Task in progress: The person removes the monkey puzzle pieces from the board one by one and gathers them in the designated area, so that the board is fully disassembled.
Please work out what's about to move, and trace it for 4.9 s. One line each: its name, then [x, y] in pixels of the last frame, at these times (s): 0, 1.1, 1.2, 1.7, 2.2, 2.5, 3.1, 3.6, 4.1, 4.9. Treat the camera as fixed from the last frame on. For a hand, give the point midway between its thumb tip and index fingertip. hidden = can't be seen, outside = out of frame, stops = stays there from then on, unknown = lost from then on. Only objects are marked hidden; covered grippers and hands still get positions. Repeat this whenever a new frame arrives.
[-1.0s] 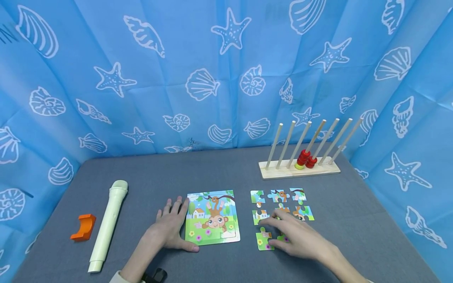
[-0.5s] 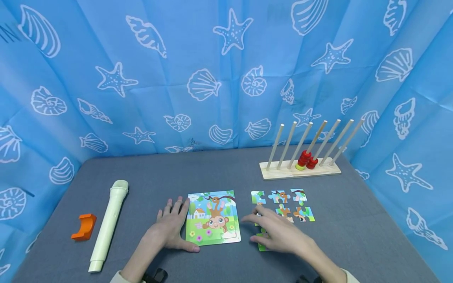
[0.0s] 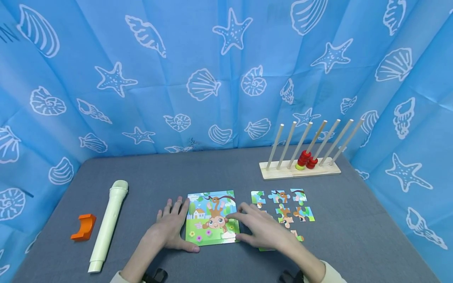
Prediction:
green corner puzzle piece: [229, 231] [228, 231] [227, 231] [227, 231] [228, 231] [231, 229] [249, 230] [274, 229] [308, 234] [313, 235]
right hand: [235, 229] [227, 234] [227, 234] [227, 235] [228, 234] [231, 232] [249, 233] [273, 233] [305, 237] [311, 238]

